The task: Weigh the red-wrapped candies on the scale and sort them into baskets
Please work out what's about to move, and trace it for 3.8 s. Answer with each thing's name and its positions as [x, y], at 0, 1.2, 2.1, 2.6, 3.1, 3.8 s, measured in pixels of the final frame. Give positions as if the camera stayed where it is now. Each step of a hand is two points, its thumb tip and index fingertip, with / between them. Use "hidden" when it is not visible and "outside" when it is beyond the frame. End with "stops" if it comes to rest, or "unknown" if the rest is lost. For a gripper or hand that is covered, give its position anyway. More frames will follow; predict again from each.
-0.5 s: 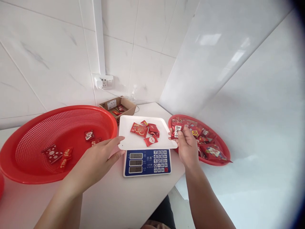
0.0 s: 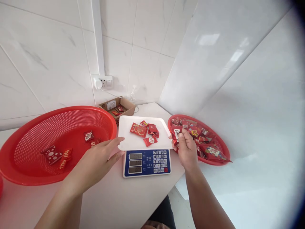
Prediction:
red candy with white rectangular label: [176, 135] [138, 161] [142, 166] [165, 138] [191, 138] hidden
left hand: [120, 149]/[123, 139] [140, 153]/[131, 161] [143, 152]/[134, 165] [126, 140]/[123, 145] [123, 140]/[120, 143] [120, 139]/[118, 140]
right hand: [179, 132]/[173, 130] [142, 160]/[147, 167] [151, 161]/[152, 171] [173, 139]/[173, 150] [195, 138]/[195, 146] [186, 142]/[182, 139]

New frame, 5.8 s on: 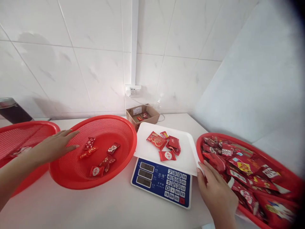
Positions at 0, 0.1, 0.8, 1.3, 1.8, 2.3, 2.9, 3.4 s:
red packet with gold round emblem: [156, 140] [156, 140] hidden hidden hidden [147, 136] stops

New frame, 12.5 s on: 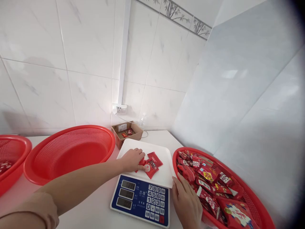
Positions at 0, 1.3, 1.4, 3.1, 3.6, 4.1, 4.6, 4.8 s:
red packet with gold round emblem: [140, 163] [70, 161] stops
red and pink candy packet: [155, 160] [158, 161] [158, 161] [86, 154] stops
left hand: [149, 172]/[142, 160] [166, 174]/[162, 157] [165, 173]/[161, 158] unknown
right hand: [174, 184]/[173, 178] [174, 184]/[174, 178] [174, 184]/[174, 178] [176, 183]/[173, 177] [194, 173]/[191, 166] [186, 166]/[184, 153] [132, 166]/[126, 164] [130, 172]/[128, 170]

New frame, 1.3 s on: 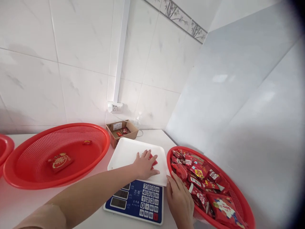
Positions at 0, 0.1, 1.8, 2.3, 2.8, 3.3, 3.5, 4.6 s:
red candy with white rectangular label: hidden hidden hidden hidden hidden [116, 160] [116, 161] [136, 158]
red and pink candy packet: [152, 160] [153, 160] [78, 153] stops
red packet with yellow and white print: hidden hidden hidden hidden hidden [123, 175] [122, 172] [144, 153]
right hand: [169, 183]/[168, 177] [169, 183]/[168, 177] [170, 181]/[167, 176] [188, 172]/[185, 164] [180, 165]/[179, 153] [128, 166]/[122, 164] [126, 172]/[124, 170] [147, 153]/[153, 146]

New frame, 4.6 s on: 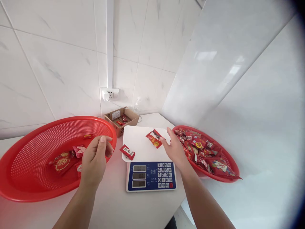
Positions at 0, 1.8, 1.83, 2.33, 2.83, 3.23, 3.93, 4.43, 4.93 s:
dark red candy with white characters: hidden hidden hidden [178, 138] [175, 133] [158, 150] stops
small red candy with white emblem: hidden hidden hidden hidden hidden [157, 142] [150, 149] stops
right hand: [160, 137]/[162, 130] [201, 149]/[198, 143] [202, 148]/[198, 143] [178, 141]/[175, 135] [180, 131]/[177, 128] [161, 141]/[158, 141] [160, 138]/[153, 135] [188, 142]/[183, 136] [191, 157]/[188, 153]

